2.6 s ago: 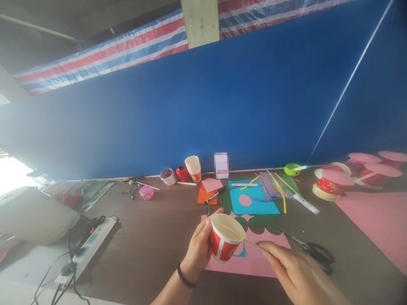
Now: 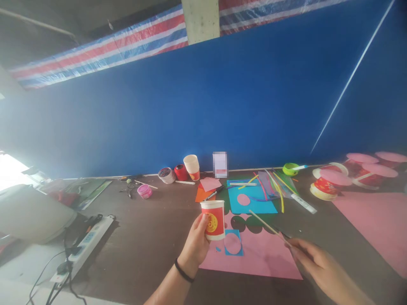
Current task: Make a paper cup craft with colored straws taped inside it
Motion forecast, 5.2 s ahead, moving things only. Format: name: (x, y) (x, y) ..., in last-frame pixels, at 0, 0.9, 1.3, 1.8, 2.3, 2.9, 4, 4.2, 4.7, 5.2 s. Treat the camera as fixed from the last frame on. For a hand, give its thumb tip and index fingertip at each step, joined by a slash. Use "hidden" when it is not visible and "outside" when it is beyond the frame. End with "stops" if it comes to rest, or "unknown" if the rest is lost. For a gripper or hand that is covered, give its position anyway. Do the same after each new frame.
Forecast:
red paper cup: (214, 220) (217, 225) (219, 226) (213, 219) (211, 225) (210, 237) (234, 237) (226, 230) stops
long wooden stick: (279, 234) (248, 243) (247, 241) (249, 246) (262, 240) (259, 243) (247, 244) (245, 243) (244, 244) (243, 247)
left hand: (207, 213)/(217, 212) (216, 215)/(220, 218) (217, 217)/(221, 219) (219, 225)/(215, 212) (215, 236)/(211, 212) (198, 240)/(215, 222) (232, 261)/(228, 216) (233, 246)/(221, 212) (228, 244)/(215, 211) (230, 247)/(217, 213)
right hand: (287, 247)/(284, 249) (270, 263)/(251, 244) (269, 259)/(250, 242) (277, 267)/(251, 245) (283, 254)/(268, 241) (278, 254)/(262, 244) (268, 262)/(249, 251) (265, 264)/(247, 247) (261, 260)/(242, 241) (256, 262)/(240, 244)

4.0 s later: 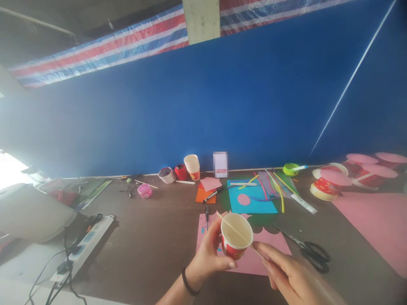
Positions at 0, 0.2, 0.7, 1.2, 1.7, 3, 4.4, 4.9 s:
red paper cup: (235, 236) (228, 230) (226, 229) (226, 230) (227, 233) (224, 231) (233, 235) (229, 236)
left hand: (233, 261)/(229, 216) (234, 245)/(222, 212) (229, 243)/(216, 211) (231, 247)/(218, 213) (233, 252)/(216, 213) (229, 247)/(217, 213) (245, 264)/(228, 216) (230, 264)/(237, 226)
right hand: (269, 261)/(250, 251) (267, 264)/(248, 246) (263, 259)/(244, 241) (258, 262)/(241, 244) (257, 266)/(241, 247) (247, 257)/(234, 249) (248, 248)/(236, 238) (250, 248)/(239, 248)

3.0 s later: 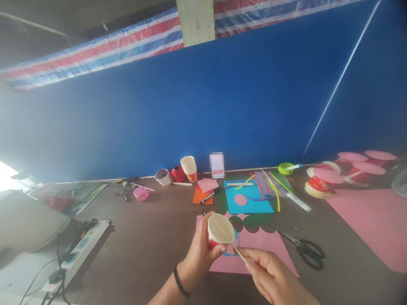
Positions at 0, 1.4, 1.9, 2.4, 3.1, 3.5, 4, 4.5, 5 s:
red paper cup: (220, 232) (229, 236) (225, 237) (224, 232) (237, 221) (237, 229) (217, 222) (218, 215) (234, 227)
long wooden stick: (237, 250) (240, 240) (238, 245) (240, 240) (247, 206) (246, 223) (278, 231) (304, 230) (304, 230)
left hand: (225, 248)/(214, 215) (241, 265)/(224, 217) (225, 265)/(233, 227) (228, 258)/(229, 221) (247, 242)/(237, 214) (249, 249)/(239, 218) (227, 235)/(218, 211) (229, 228)/(221, 205) (247, 245)/(236, 217)
right hand: (243, 258)/(231, 250) (243, 249)/(232, 239) (246, 249)/(236, 248) (255, 259)/(251, 253) (260, 231)/(257, 224) (259, 231)/(260, 234) (309, 240)/(311, 255) (293, 240)/(296, 223) (236, 239)/(238, 204)

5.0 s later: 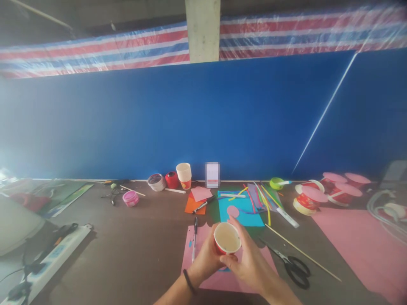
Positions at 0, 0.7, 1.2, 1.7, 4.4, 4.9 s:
red paper cup: (227, 241) (222, 244) (222, 240) (211, 209) (175, 203) (175, 203)
left hand: (240, 261)/(229, 231) (219, 240)/(229, 231) (228, 260)/(224, 228) (218, 214)/(211, 200) (189, 224)/(180, 213) (195, 230)/(188, 220)
right hand: (228, 254)/(233, 217) (235, 244)/(233, 225) (240, 248)/(230, 244) (243, 240)/(241, 221) (266, 203)/(268, 201) (274, 198)/(275, 196)

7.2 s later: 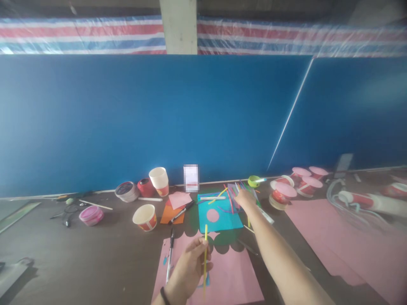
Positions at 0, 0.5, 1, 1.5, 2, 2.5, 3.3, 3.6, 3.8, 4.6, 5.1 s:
yellow straw: (205, 256) (201, 256) (202, 256) (203, 249) (201, 249) (202, 251) (203, 250) (202, 248) (201, 248) (194, 251) (194, 249)
blue straw: (246, 192) (246, 192) (245, 192) (212, 230) (207, 255) (208, 258) (207, 253) (207, 251) (206, 251) (197, 251) (198, 248)
yellow straw: (218, 197) (218, 197) (218, 197) (218, 197) (218, 197) (218, 197) (218, 197) (218, 197) (218, 197) (215, 199) (216, 206)
left hand: (208, 242)/(207, 247) (202, 241)/(203, 245) (203, 242)/(205, 246) (204, 231)/(205, 235) (201, 235)/(203, 237) (204, 236)/(205, 237) (205, 233)/(205, 236) (205, 232)/(207, 235) (204, 232)/(206, 233) (198, 234)/(201, 234) (197, 233)/(201, 234)
right hand: (235, 196)/(237, 193) (253, 195)/(254, 192) (246, 193)/(247, 191) (215, 239)/(218, 242) (208, 257)/(211, 264) (208, 256)/(212, 265) (205, 262)/(211, 274) (205, 260)/(209, 272) (204, 260)/(208, 274) (220, 193)/(221, 189) (215, 203)/(214, 198)

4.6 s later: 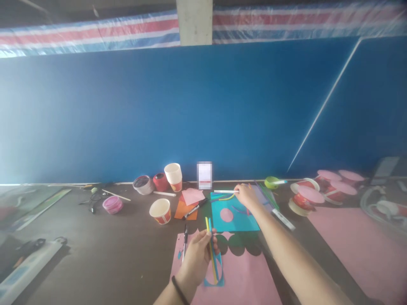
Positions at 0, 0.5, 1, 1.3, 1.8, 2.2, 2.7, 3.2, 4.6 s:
yellow straw: (211, 249) (212, 247) (210, 247) (212, 252) (202, 246) (208, 259) (210, 258) (212, 261) (212, 268)
blue straw: (214, 249) (216, 247) (213, 247) (214, 250) (208, 240) (211, 255) (214, 253) (215, 256) (218, 267)
yellow straw: (228, 197) (229, 204) (217, 207) (213, 257) (203, 247) (208, 261) (209, 258) (211, 261) (214, 270)
left hand: (214, 232)/(216, 232) (213, 231)/(216, 231) (211, 232)/(214, 232) (210, 233)/(214, 234) (210, 240)/(213, 242) (208, 239)/(212, 240) (211, 242)/(218, 237) (212, 242)/(221, 236) (214, 252)/(224, 251)
right hand: (235, 192)/(235, 188) (228, 201)/(228, 196) (221, 213)/(220, 213) (211, 243)/(210, 244) (210, 258)/(209, 256) (214, 275)/(220, 280) (213, 267)/(214, 286) (215, 272)/(210, 293) (213, 284)/(210, 304)

